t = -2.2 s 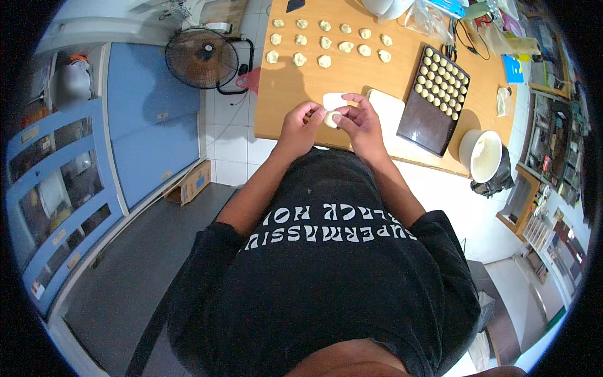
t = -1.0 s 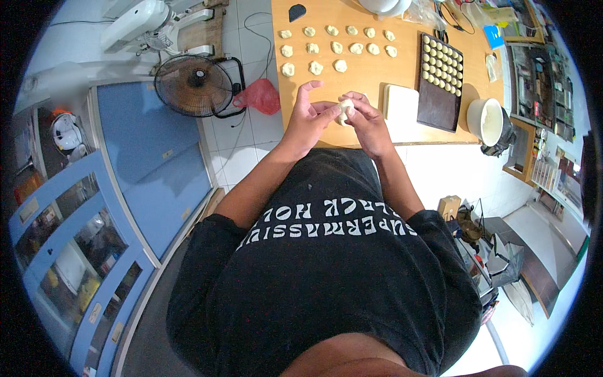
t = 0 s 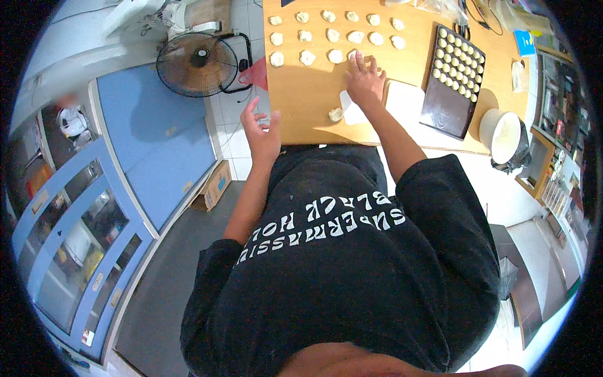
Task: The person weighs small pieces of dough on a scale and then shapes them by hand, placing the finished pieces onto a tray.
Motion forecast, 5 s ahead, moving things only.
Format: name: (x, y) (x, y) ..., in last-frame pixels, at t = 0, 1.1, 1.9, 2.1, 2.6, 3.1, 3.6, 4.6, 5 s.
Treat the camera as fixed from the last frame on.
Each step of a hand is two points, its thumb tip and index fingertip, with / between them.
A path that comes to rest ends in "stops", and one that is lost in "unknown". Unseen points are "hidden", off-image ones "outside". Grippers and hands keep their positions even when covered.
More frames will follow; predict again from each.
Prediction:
white plastic dough scraper: (351, 109) (351, 109) (359, 104) (361, 108) (349, 108) (369, 120) (451, 125) (457, 144) (393, 136)
lump of dough: (335, 114) (335, 114) (341, 111) (348, 113) (345, 113) (333, 116) stops
left hand: (279, 113)/(259, 98) (266, 122)/(252, 106) (339, 111)/(337, 105) (346, 114)/(343, 108) (346, 113)/(343, 108) (335, 116)/(330, 108) (360, 105)/(360, 98) (372, 108)/(369, 91) (331, 119)/(328, 103)
right hand: (349, 73)/(354, 56) (361, 78)/(374, 69) (357, 110)/(358, 104) (362, 113)/(361, 97) (352, 117)/(351, 102) (369, 126)/(369, 109) (432, 118)/(436, 113) (437, 136)/(437, 130) (379, 133)/(386, 120)

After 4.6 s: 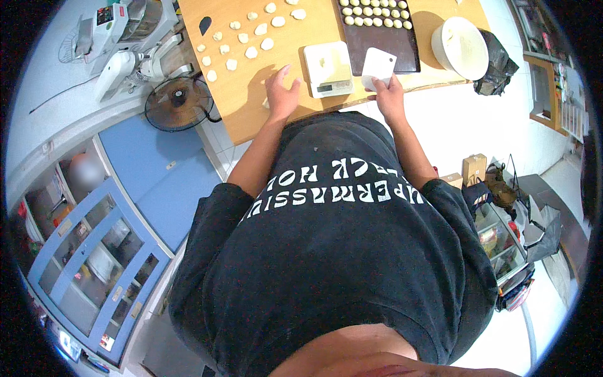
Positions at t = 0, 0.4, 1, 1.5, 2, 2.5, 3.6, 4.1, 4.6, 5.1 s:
white plastic dough scraper: (378, 68) (309, 89) (306, 119) (288, 107) (283, 104) (294, 86) (385, 53) (390, 48) (366, 52) (355, 64)
small dough bit: hidden hidden hidden hidden hidden (282, 95) (312, 56) (317, 63) stops
left hand: (299, 81)/(290, 68) (270, 106)/(262, 93) (275, 110)/(282, 98) (278, 104)/(281, 99) (280, 100)/(281, 97) (265, 104)/(266, 97) (314, 66)/(313, 53) (308, 75)/(300, 68) (278, 116)/(269, 107) (252, 114)/(255, 98)
right hand: (374, 79)/(375, 74) (311, 100)/(318, 87) (306, 131)/(315, 120) (291, 120)/(296, 106) (288, 118)/(290, 108) (292, 98)/(299, 88) (381, 63)/(383, 56) (391, 59)/(391, 54) (370, 62)/(367, 52) (357, 71)/(357, 59)

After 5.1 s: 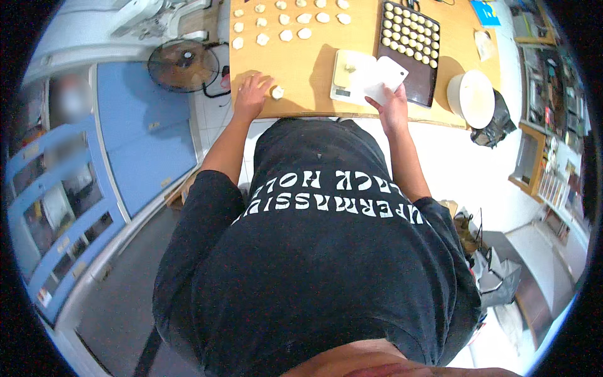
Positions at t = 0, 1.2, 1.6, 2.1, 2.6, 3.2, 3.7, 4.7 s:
white plastic dough scraper: (384, 78) (302, 78) (297, 74) (317, 103) (366, 100) (404, 86) (411, 93) (402, 86)
lump of dough: (277, 92) (291, 76) (289, 76) (280, 85) stops
small dough bit: hidden hidden hidden (296, 75) (314, 73) (337, 72) (352, 75) (351, 74)
left hand: (263, 93)/(272, 79) (292, 81)/(294, 77) (289, 79)/(291, 78) (284, 90)/(286, 80) (297, 78)/(300, 72) (338, 77)/(337, 73) (356, 76)/(354, 71) (342, 90)/(337, 78)
right hand: (386, 84)/(387, 75) (307, 86)/(310, 82) (300, 88)/(303, 80) (319, 111)/(322, 105) (367, 107)/(370, 99) (407, 91)/(405, 87) (415, 97)/(411, 90) (405, 90)/(402, 85)

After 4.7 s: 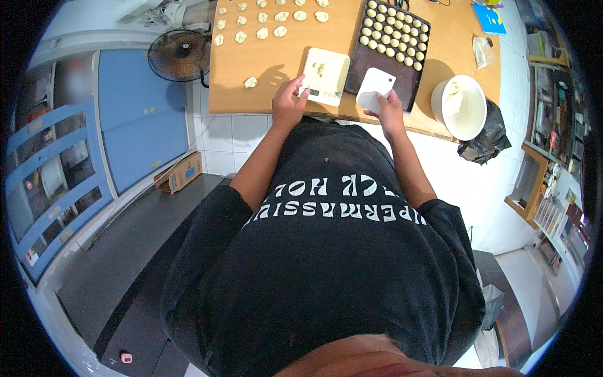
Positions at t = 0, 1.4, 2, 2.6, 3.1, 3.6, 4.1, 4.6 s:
white plastic dough scraper: (375, 89) (276, 92) (270, 84) (272, 82) (266, 78) (273, 97) (297, 94) (281, 79)
lump of dough: (251, 83) (258, 82) (258, 80) (259, 78) (253, 78) (245, 84) (242, 81) (238, 78)
left hand: (307, 91)/(303, 78) (264, 85)/(265, 82) (265, 83)/(265, 80) (265, 83)/(265, 80) (260, 82)/(263, 80) (256, 88)/(256, 82) (267, 86)/(269, 79) (253, 78)/(252, 57)
right hand: (378, 93)/(376, 88) (278, 98)/(283, 93) (273, 91)/(279, 84) (273, 90)/(279, 82) (265, 89)/(270, 80) (274, 106)/(283, 95) (295, 101)/(309, 94) (288, 90)/(299, 81)

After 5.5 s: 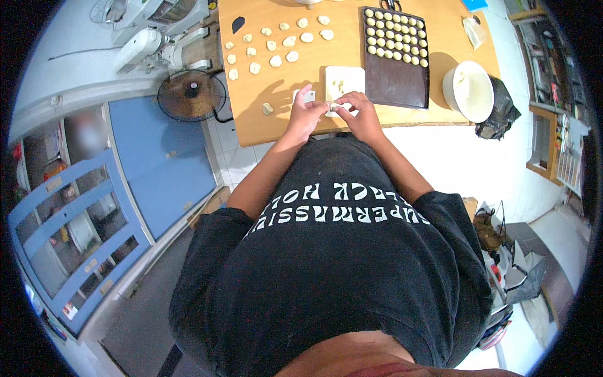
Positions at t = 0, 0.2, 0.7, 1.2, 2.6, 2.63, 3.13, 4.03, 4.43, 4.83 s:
white plastic dough scraper: (304, 96) (304, 96) (304, 96) (304, 96) (297, 114) (297, 116) (287, 111) (284, 113) (289, 95) (292, 90)
small dough bit: (331, 106) (355, 99) (352, 89) hidden hidden hidden hidden hidden hidden hidden
left hand: (329, 105)/(311, 89) (319, 108)/(299, 101) (312, 116)/(290, 114) (302, 111)/(283, 105) (279, 113)/(278, 105) (278, 112)/(278, 104) (278, 111)/(280, 109) (275, 114)/(276, 109) (268, 119)/(266, 105) (252, 125)/(246, 107)
right hand: (337, 110)/(337, 102) (356, 103)/(358, 99) (354, 91)/(357, 88) (364, 85)/(365, 80) (305, 123)/(311, 110) (304, 124)/(311, 111) (291, 122)/(293, 110) (290, 123)/(293, 115) (296, 103)/(302, 92) (285, 109)/(286, 107)

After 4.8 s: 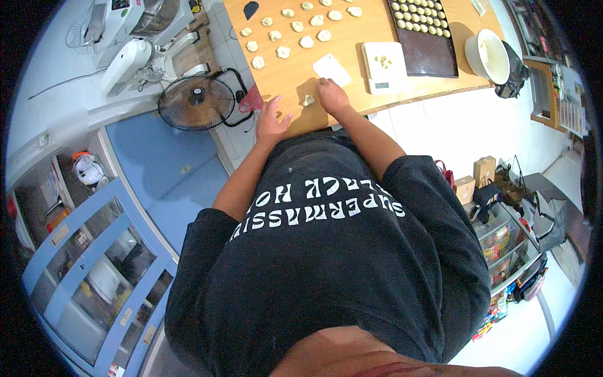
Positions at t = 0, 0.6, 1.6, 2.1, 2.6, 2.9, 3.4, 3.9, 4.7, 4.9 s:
white plastic dough scraper: (332, 70) (332, 70) (332, 70) (332, 70) (332, 70) (332, 70) (331, 71) (329, 89) (332, 81) (332, 81)
small dough bit: (319, 81) (367, 92) (391, 66) hidden hidden hidden hidden hidden hidden hidden
left hand: (291, 115)/(280, 96) (330, 90)/(315, 71) (382, 82)/(368, 68) (371, 85)/(356, 73) (334, 97)/(320, 85) (309, 107)/(299, 95) (312, 108)/(307, 102) (313, 111)/(311, 102) (322, 99)/(311, 75) (323, 88)/(308, 64)
right hand: (322, 93)/(322, 92) (367, 92)/(368, 93) (393, 69)/(391, 61) (404, 61)/(404, 59) (377, 91)/(379, 91) (351, 104)/(357, 101) (334, 92)/(352, 73) (336, 102)/(343, 102) (377, 91)/(385, 80) (391, 77)/(396, 62)

